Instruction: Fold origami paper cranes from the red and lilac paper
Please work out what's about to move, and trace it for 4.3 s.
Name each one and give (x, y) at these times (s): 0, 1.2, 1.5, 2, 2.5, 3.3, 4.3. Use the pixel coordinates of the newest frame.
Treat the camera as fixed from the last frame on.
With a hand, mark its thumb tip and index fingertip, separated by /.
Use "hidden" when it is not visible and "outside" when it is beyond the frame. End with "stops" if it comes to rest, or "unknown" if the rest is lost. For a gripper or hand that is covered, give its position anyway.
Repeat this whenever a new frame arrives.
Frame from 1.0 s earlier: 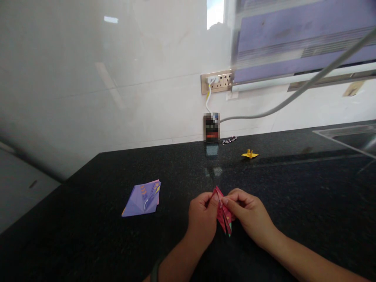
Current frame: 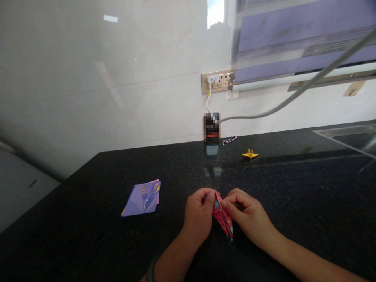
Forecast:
red patterned origami paper: (223, 215) (222, 219) (221, 216) (218, 206) (216, 200) (231, 209) (229, 216)
left hand: (214, 191)/(221, 199) (219, 194)/(225, 203) (214, 188)/(225, 201) (216, 192)/(221, 196) (215, 193)/(211, 192) (227, 197)/(233, 207) (225, 192)/(242, 211)
right hand: (223, 203)/(225, 210) (223, 205)/(225, 215) (223, 203)/(226, 213) (221, 206)/(220, 199) (222, 203)/(226, 210) (233, 192)/(228, 189) (234, 198)/(226, 200)

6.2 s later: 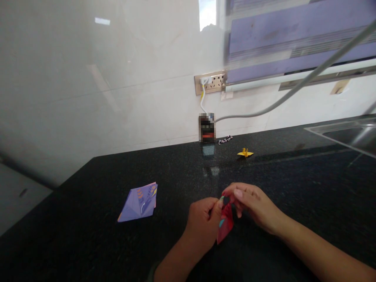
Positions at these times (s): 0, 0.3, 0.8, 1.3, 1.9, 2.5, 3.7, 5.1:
red patterned origami paper: (225, 221) (226, 219) (226, 219) (228, 222) (229, 223) (229, 222) (219, 206) (224, 211)
left hand: (221, 203)/(225, 219) (220, 204)/(224, 214) (219, 203)/(223, 215) (223, 206)/(231, 215) (225, 206)/(229, 221) (224, 206)/(230, 218) (218, 199)/(221, 207) (216, 197)/(216, 192)
right hand: (230, 192)/(223, 197) (225, 204)/(225, 204) (224, 198)/(225, 204) (221, 202)/(224, 204) (223, 201)/(226, 209) (222, 200)/(228, 207) (222, 202)/(221, 207) (221, 199)/(225, 210)

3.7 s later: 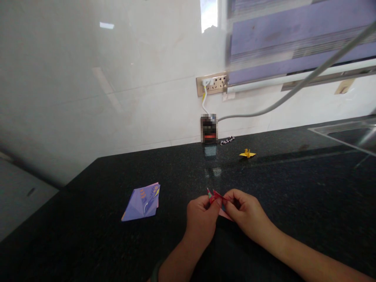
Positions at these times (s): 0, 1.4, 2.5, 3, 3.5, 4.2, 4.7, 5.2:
red patterned origami paper: (221, 206) (226, 211) (227, 215) (228, 216) (227, 214) (222, 207) (225, 204) (225, 212)
left hand: (220, 199)/(224, 207) (218, 198)/(219, 192) (214, 196)/(219, 195) (218, 196)/(219, 192) (221, 197)/(222, 208) (219, 198)/(214, 198) (226, 202)/(227, 208) (226, 200)/(223, 192)
right hand: (224, 203)/(224, 208) (223, 199)/(227, 211) (223, 200)/(225, 209) (223, 200)/(226, 210) (221, 201)/(225, 209) (231, 203)/(232, 209) (231, 191)/(229, 182) (225, 198)/(226, 203)

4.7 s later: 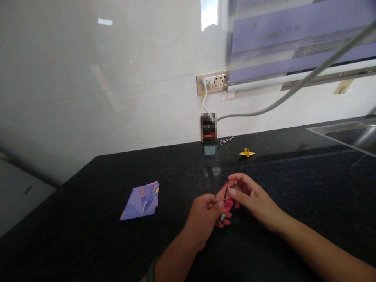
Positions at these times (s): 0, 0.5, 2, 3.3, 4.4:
left hand: (226, 200)/(227, 206) (226, 199)/(222, 190) (231, 205)/(221, 194) (228, 201)/(232, 201) (228, 200)/(230, 209)
right hand: (230, 189)/(229, 181) (225, 197)/(226, 202) (226, 194)/(228, 207) (227, 194)/(225, 191) (226, 197)/(231, 207)

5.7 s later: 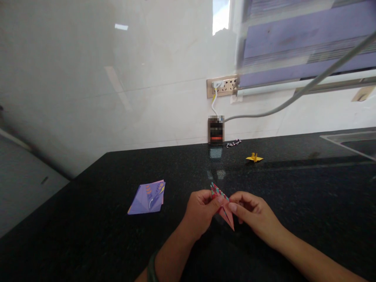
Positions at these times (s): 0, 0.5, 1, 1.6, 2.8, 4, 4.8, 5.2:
red patterned origami paper: (223, 206) (225, 201) (226, 202) (226, 205) (220, 199) (224, 202) (224, 205) (226, 205)
left hand: (224, 196)/(228, 204) (228, 198)/(231, 203) (229, 199)/(231, 204) (228, 203)/(230, 209) (224, 196)/(229, 202) (229, 200)/(228, 203) (219, 191)/(226, 205) (227, 198)/(227, 203)
right hand: (229, 205)/(229, 210) (233, 201)/(231, 210) (233, 200)/(231, 202) (234, 206)/(235, 214) (234, 210)/(225, 199) (229, 203)/(232, 211) stops

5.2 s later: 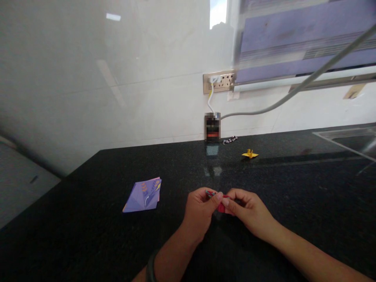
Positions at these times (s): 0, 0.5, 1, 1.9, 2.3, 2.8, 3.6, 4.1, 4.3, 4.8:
red patterned origami paper: (221, 201) (220, 199) (220, 194) (223, 198) (221, 198) (225, 204) (219, 195) (217, 193) (222, 198) (224, 199)
left hand: (222, 194)/(223, 199) (218, 191)/(220, 193) (222, 192)/(225, 196) (225, 199)/(225, 199) (225, 199)/(225, 197) (225, 198)/(215, 184) (220, 193)/(216, 191) (221, 196)/(210, 184) (223, 198)/(217, 185) (222, 199)/(213, 190)
right hand: (223, 201)/(227, 208) (226, 196)/(225, 203) (224, 200)/(226, 204) (233, 202)/(225, 192) (233, 200)/(224, 194) (229, 196)/(229, 204) (230, 197)/(226, 192) (225, 199)/(217, 194) (231, 199)/(220, 194) (230, 199)/(223, 193)

